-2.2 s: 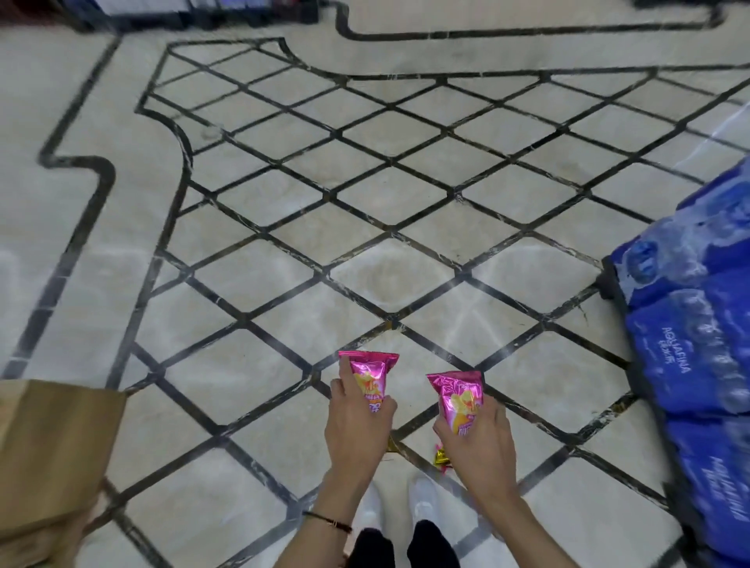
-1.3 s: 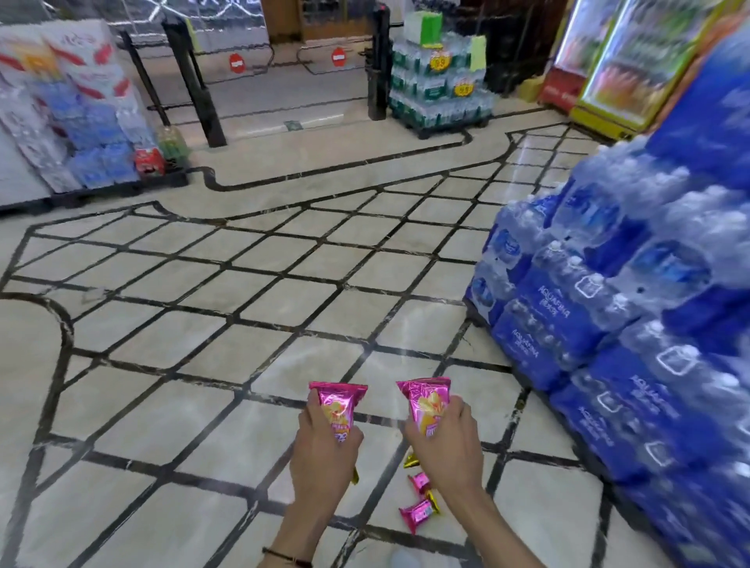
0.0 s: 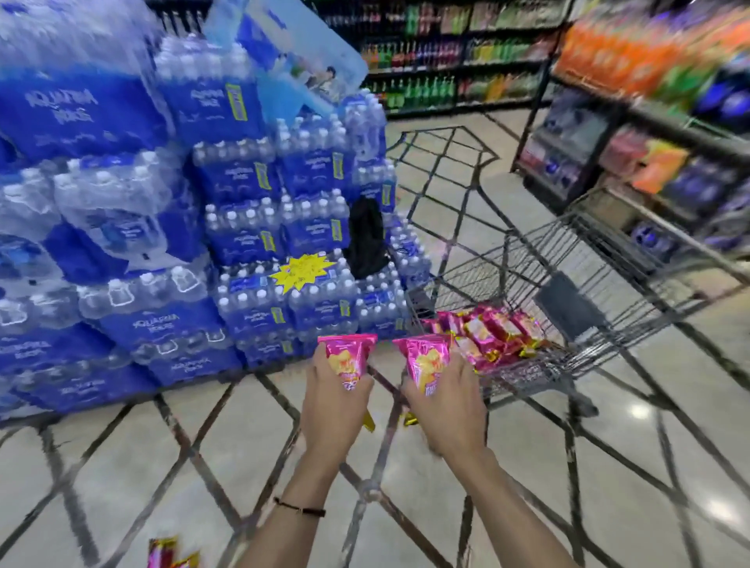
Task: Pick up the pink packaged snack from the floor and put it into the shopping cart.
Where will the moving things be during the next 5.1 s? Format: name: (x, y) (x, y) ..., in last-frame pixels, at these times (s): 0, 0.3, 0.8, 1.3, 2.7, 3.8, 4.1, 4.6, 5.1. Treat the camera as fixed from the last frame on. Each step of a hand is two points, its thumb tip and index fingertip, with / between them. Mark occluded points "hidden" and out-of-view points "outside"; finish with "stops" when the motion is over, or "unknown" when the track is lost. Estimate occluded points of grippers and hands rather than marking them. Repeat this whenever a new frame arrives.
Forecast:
pink snack packet: (348, 368) (444, 328) (479, 274) (479, 276) (463, 326) (471, 310) hidden hidden hidden
pink snack packet: (427, 368) (513, 342) (536, 287) (538, 277) (516, 305) (526, 270) hidden hidden hidden
left hand: (370, 375)/(329, 344) (455, 342)/(421, 311) (488, 287)/(457, 264) (487, 286)/(453, 275) (476, 330)/(447, 330) (434, 313)/(406, 305) (420, 351)/(383, 349) (413, 463)/(372, 490) outside
right hand: (408, 378)/(450, 357) (492, 349)/(530, 343) (519, 300)/(544, 299) (527, 290)/(547, 288) (510, 317)/(521, 305) (456, 297)/(441, 276) (440, 327)/(411, 310) (411, 406)/(376, 403) (276, 519)/(236, 519)

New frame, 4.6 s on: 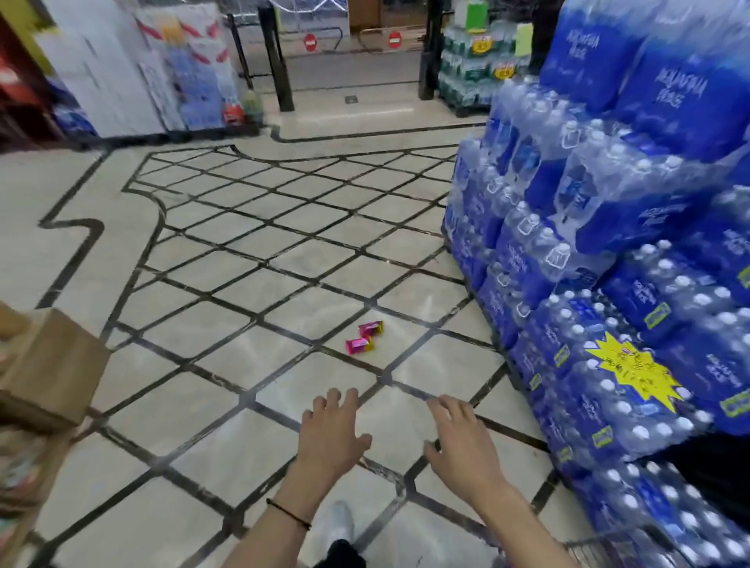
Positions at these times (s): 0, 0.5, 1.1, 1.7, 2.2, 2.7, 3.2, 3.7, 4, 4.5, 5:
pink snack packet with gold edge: (371, 328) (371, 328) (371, 328) (371, 328) (371, 328) (371, 328) (371, 328) (376, 332) (371, 324) (374, 276) (370, 218)
pink snack packet with gold edge: (359, 344) (359, 344) (359, 344) (359, 344) (359, 344) (359, 344) (359, 344) (361, 344) (362, 341) (368, 298) (363, 234)
left hand: (372, 433)/(356, 394) (314, 328)/(305, 302) (336, 238)/(333, 223) (360, 212)/(366, 205) (357, 223)/(367, 219) (368, 271)/(372, 267) (368, 321)/(370, 316) (373, 334)/(382, 324) (369, 326)/(378, 316) (372, 277)/(384, 267) (368, 218)/(385, 208)
right hand: (427, 444)/(429, 405) (350, 332)/(354, 310) (356, 254)/(364, 244) (367, 234)/(378, 235) (354, 247)/(369, 254) (356, 295)/(367, 301) (357, 334)/(370, 340) (360, 338)/(376, 343) (361, 336)/(375, 340) (374, 290)/(385, 298) (368, 225)/(384, 236)

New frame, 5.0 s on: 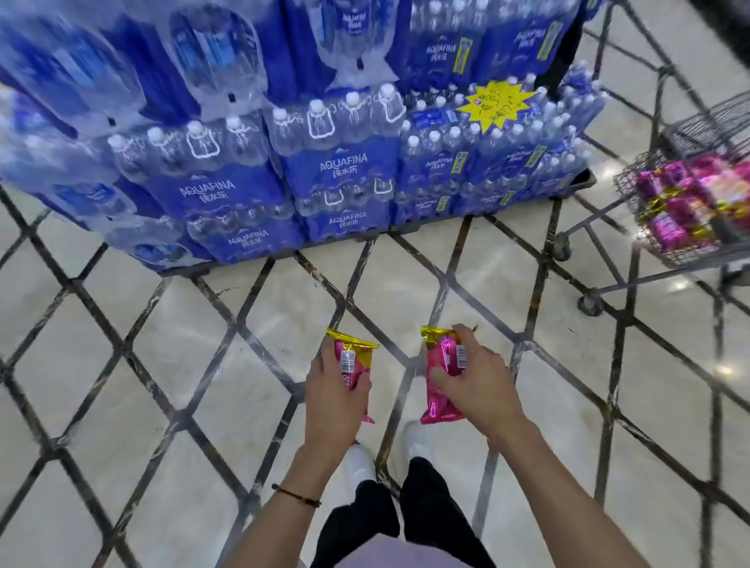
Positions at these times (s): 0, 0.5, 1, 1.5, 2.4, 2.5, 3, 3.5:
pink snack packet with gold edge: (352, 368) (524, 356) outside outside outside outside outside (745, 164)
pink snack packet with gold edge: (444, 372) (651, 405) outside outside outside outside outside outside
left hand: (363, 369)/(329, 333) (540, 368)/(510, 301) outside outside outside outside outside outside/(722, 153)
right hand: (432, 361)/(448, 326) (648, 394)/(694, 350) outside outside outside outside outside outside

